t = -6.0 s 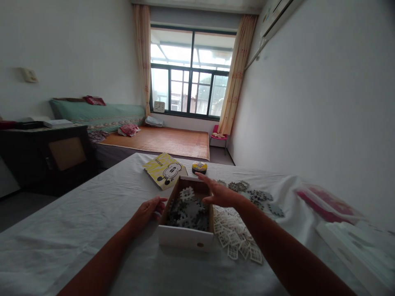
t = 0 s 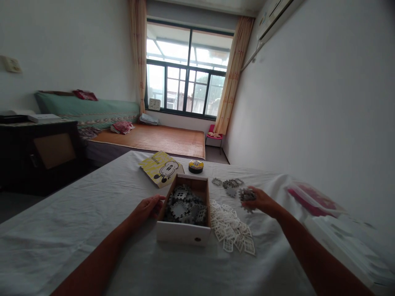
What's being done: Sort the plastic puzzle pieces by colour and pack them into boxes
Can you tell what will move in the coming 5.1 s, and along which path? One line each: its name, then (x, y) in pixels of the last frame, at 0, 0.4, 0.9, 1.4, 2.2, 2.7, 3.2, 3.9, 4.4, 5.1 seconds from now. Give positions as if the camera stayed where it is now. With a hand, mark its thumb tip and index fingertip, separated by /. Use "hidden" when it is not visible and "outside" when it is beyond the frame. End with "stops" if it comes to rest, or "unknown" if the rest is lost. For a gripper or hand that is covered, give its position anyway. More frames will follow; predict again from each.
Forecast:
yellow cartoon box lid: (161, 168) (161, 168) (161, 168) (161, 168) (161, 168) (161, 168) (161, 168) (161, 168) (158, 170) (137, 163)
bunch of grey puzzle pieces: (248, 198) (195, 213) hidden hidden hidden hidden hidden hidden hidden hidden
bunch of grey puzzle pieces: (232, 185) (232, 185) (228, 185) (230, 186) (185, 192) hidden hidden hidden hidden hidden
grey puzzle piece: (217, 182) (217, 182) (217, 182) (217, 182) (215, 181) (251, 190) (249, 196) (200, 187) hidden hidden
pair of grey puzzle pieces: hidden hidden hidden hidden (254, 194) (253, 194) (251, 195) (199, 187) hidden hidden
right hand: (243, 204)/(242, 196) (223, 172)/(224, 164) (231, 192)/(227, 180) (229, 191)/(230, 183) (212, 183)/(211, 177) (249, 194)/(251, 187) (248, 202)/(251, 195) (198, 192)/(199, 177) (170, 166)/(177, 170) (161, 155)/(163, 161)

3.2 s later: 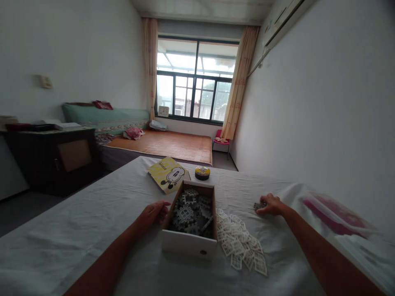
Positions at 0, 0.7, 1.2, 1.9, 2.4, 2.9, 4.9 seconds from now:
white cardboard box: (192, 220) (192, 220) (192, 220) (192, 220) (192, 220) (192, 220) (289, 203)
yellow cartoon box lid: (169, 174) (169, 174) (166, 176) (148, 169) (200, 195) (200, 212) (292, 193)
grey puzzle piece: (259, 206) (207, 195) hidden hidden hidden hidden hidden
pair of grey puzzle pieces: (261, 206) (205, 196) hidden hidden hidden hidden hidden
left hand: (166, 202)/(171, 206) (160, 200)/(166, 202) (156, 196)/(157, 192) (134, 189)/(131, 187) (150, 196)/(160, 190) (161, 203)/(173, 205) (187, 203)/(187, 200)
right hand: (258, 212)/(261, 205) (204, 200)/(205, 184) (176, 172)/(183, 177) (168, 161)/(170, 168) (217, 197)/(213, 193) (219, 215)/(214, 208) (270, 184)/(272, 177)

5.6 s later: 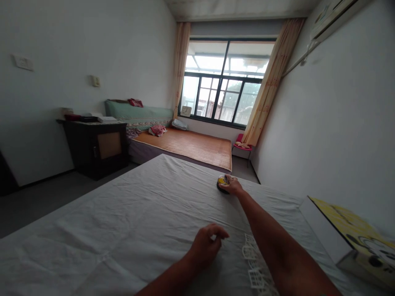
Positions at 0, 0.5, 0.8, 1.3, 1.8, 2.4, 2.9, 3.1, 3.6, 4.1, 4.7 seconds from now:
round black container: (223, 188) (233, 246) (250, 263) (235, 246) (236, 249) (253, 275) (252, 273) (253, 273) (227, 249) (226, 247) (237, 261)
round yellow lid: (225, 182) (246, 241) (271, 252) (335, 283) stops
bunch of white puzzle pieces: (253, 263) (253, 263) (253, 263) (253, 263) (265, 261) (276, 252) (254, 272) (255, 271) (228, 247) (226, 245) (239, 260)
bunch of white puzzle pieces: hidden hidden hidden hidden hidden hidden outside outside (265, 273) (256, 266) (277, 237)
left hand: (217, 241)/(228, 237) (246, 267)/(233, 221) (249, 288)/(239, 228) (235, 269)/(227, 221) (236, 273)/(227, 221) outside/(246, 238) outside/(240, 236) outside/(245, 238) (221, 275)/(223, 220) (218, 273)/(221, 219) (232, 293)/(229, 223)
right hand: (220, 185)/(226, 176) (240, 256)/(238, 223) (274, 262)/(264, 231) outside/(268, 251) (260, 263)/(255, 245) (265, 242)/(271, 227) (288, 259)/(275, 241) outside/(299, 272) (254, 255)/(248, 224) (247, 266)/(242, 252) (260, 233)/(261, 232)

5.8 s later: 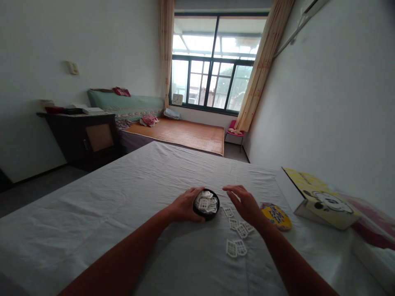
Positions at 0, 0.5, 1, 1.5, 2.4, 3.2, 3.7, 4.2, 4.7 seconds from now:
round yellow lid: (276, 216) (276, 216) (276, 216) (276, 216) (276, 216) (276, 216) (268, 209) (210, 203) (210, 204)
bunch of white puzzle pieces: (237, 233) (237, 233) (228, 226) (240, 202) (201, 206) (205, 202) (208, 202) hidden hidden
left hand: (204, 225)/(207, 189) (203, 225)/(206, 188) (203, 223)/(205, 188) (206, 229)/(207, 190) (209, 215)/(207, 190) (210, 219)/(206, 189) (205, 225)/(204, 187) (207, 225)/(205, 187) (205, 220)/(206, 187)
right hand: (225, 198)/(219, 194) (233, 243)/(231, 207) (224, 225)/(222, 221) (233, 196)/(238, 201) (214, 209)/(209, 197) (216, 215)/(214, 212) (263, 213)/(267, 201) (206, 215)/(204, 190) (206, 217)/(205, 192)

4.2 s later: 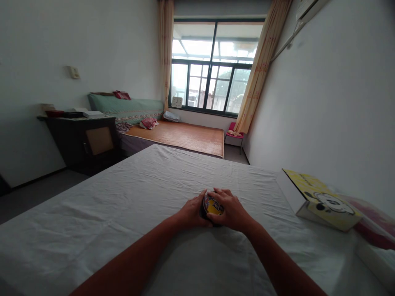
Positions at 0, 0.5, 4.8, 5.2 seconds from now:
round black container: (209, 212) (210, 211) (345, 251) (345, 251)
round yellow lid: (214, 206) (214, 207) (350, 240) (350, 240)
right hand: (210, 217)/(207, 193) (210, 220)/(208, 194) (231, 237)/(221, 237) (229, 228)/(221, 235)

